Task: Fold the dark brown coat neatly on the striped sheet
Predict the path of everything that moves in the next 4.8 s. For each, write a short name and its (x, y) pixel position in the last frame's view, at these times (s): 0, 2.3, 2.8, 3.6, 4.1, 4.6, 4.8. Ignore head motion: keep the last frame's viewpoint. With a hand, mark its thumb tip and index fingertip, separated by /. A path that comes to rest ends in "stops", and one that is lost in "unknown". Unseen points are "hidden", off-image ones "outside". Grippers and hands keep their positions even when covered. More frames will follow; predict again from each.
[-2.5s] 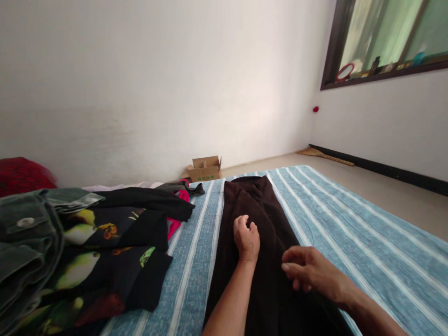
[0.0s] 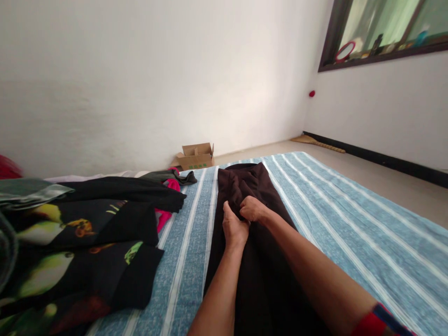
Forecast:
dark brown coat: (258, 245) (261, 244) (267, 245) (269, 244) (267, 238) (269, 240) (269, 244)
right hand: (240, 213)/(243, 217) (290, 203)/(285, 195) (314, 206)/(311, 200) (319, 207)/(318, 198) (319, 208)/(317, 200) (319, 206)/(320, 200) (322, 206)/(324, 201)

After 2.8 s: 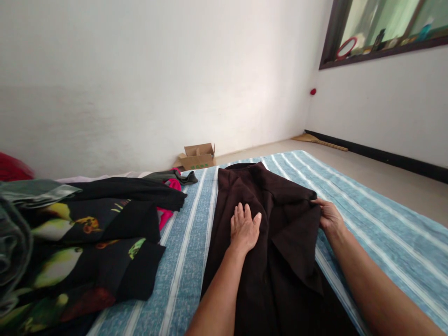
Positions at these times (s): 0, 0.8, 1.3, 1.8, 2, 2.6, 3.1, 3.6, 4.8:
dark brown coat: (265, 243) (267, 242) (266, 236) (267, 238) (267, 242) (267, 242) (272, 257) (272, 259) (270, 264)
left hand: (258, 214)/(246, 206) (255, 201)/(248, 193) (251, 192)/(249, 191) (254, 195)/(248, 188) (255, 206)/(250, 196) (260, 229)/(250, 213) unknown
right hand: (310, 204)/(308, 198) (316, 205)/(315, 197) (315, 206)/(314, 198) (316, 204)/(317, 199) (317, 205)/(320, 199) outside outside outside/(318, 321) outside

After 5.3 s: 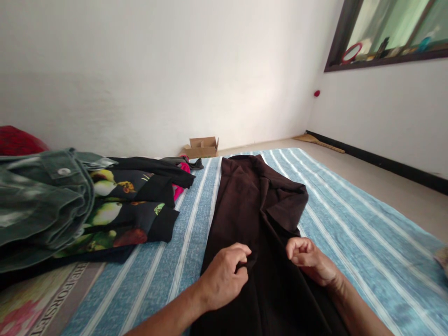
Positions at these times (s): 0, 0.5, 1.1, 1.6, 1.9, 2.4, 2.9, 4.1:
dark brown coat: (259, 231) (256, 223) (256, 223) (256, 214) (256, 211) (249, 208) stops
left hand: (240, 272)/(248, 274) (259, 260)/(257, 233) (258, 205)/(258, 201) (261, 194)/(260, 191) (258, 189)/(258, 191) unknown
right hand: (291, 261)/(290, 259) (280, 273)/(273, 264) (291, 221)/(292, 221) (294, 197)/(299, 202) (292, 187)/(295, 191) (235, 190)/(233, 189) (226, 207)/(226, 204) (257, 199)/(256, 199)

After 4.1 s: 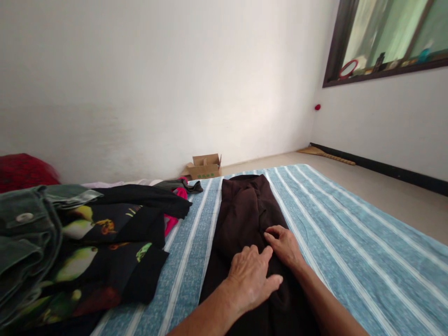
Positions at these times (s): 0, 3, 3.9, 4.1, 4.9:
right hand: (267, 233)/(265, 233) (270, 234)/(265, 234) (269, 232)/(265, 231) (269, 229)/(265, 229) (264, 225)/(260, 215)

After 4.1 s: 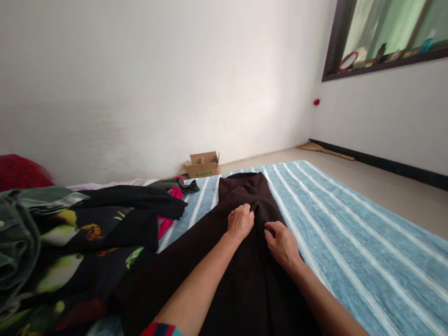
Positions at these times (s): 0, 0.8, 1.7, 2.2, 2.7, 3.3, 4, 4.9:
left hand: (252, 212)/(250, 213) (252, 209)/(252, 214) (261, 212)/(260, 214) (261, 214)/(262, 218) (258, 217)/(264, 215) (252, 215)/(255, 209) (213, 232)/(213, 232) (165, 259)/(165, 255)
right hand: (267, 230)/(263, 229) (262, 226)/(258, 214) (260, 223)/(259, 229) (261, 223)/(259, 229) (264, 224)/(261, 227) (262, 226)/(257, 220) stops

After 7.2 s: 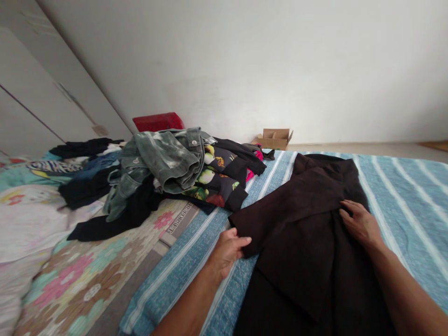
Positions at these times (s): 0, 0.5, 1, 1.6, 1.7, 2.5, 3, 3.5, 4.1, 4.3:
dark brown coat: (322, 239) (324, 239) (324, 241) (322, 241) (321, 241) (312, 239) (315, 236) stops
left hand: (253, 236)/(250, 228) (245, 226)/(243, 225) (241, 206)/(235, 209) (244, 193)/(243, 195) (244, 196)/(244, 196) (243, 199)/(247, 207) (244, 207)/(248, 197) unknown
right hand: (341, 209)/(338, 203) (341, 209)/(338, 203) (341, 210)/(340, 203) (341, 210)/(341, 204) (342, 211)/(342, 204) (255, 228)/(253, 230) (278, 210)/(281, 213) (275, 212)/(274, 214) (272, 218)/(267, 217) (269, 218)/(264, 217)

